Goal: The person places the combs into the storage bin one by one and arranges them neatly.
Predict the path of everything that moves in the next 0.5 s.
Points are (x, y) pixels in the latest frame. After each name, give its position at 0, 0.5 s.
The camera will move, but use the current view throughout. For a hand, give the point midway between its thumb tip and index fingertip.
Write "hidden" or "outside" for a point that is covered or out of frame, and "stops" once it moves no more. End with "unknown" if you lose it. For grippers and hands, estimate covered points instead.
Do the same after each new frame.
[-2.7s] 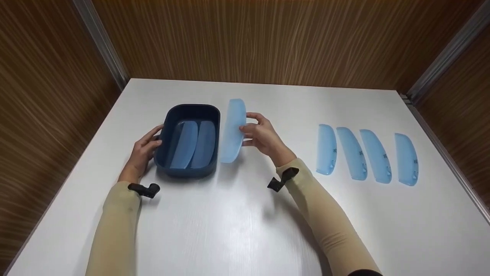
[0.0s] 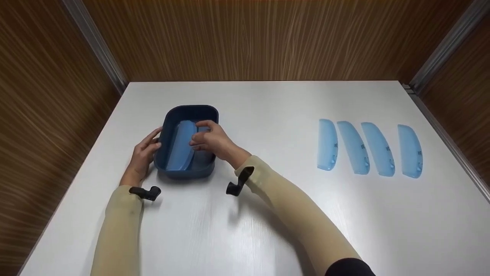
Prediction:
right hand: (199, 129) (208, 127)

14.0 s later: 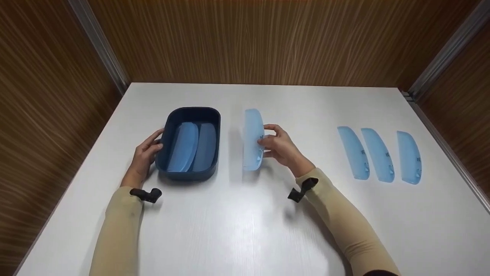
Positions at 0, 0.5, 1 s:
translucent blue comb: (254, 140) (244, 141) (233, 143)
right hand: (264, 133) (254, 134) (243, 135)

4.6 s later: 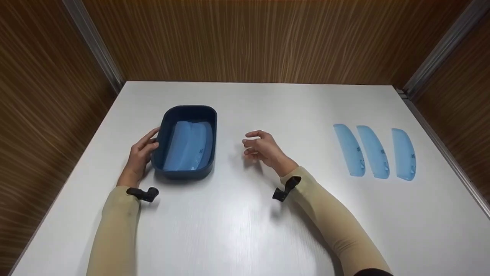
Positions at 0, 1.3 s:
right hand: (249, 137) (278, 138)

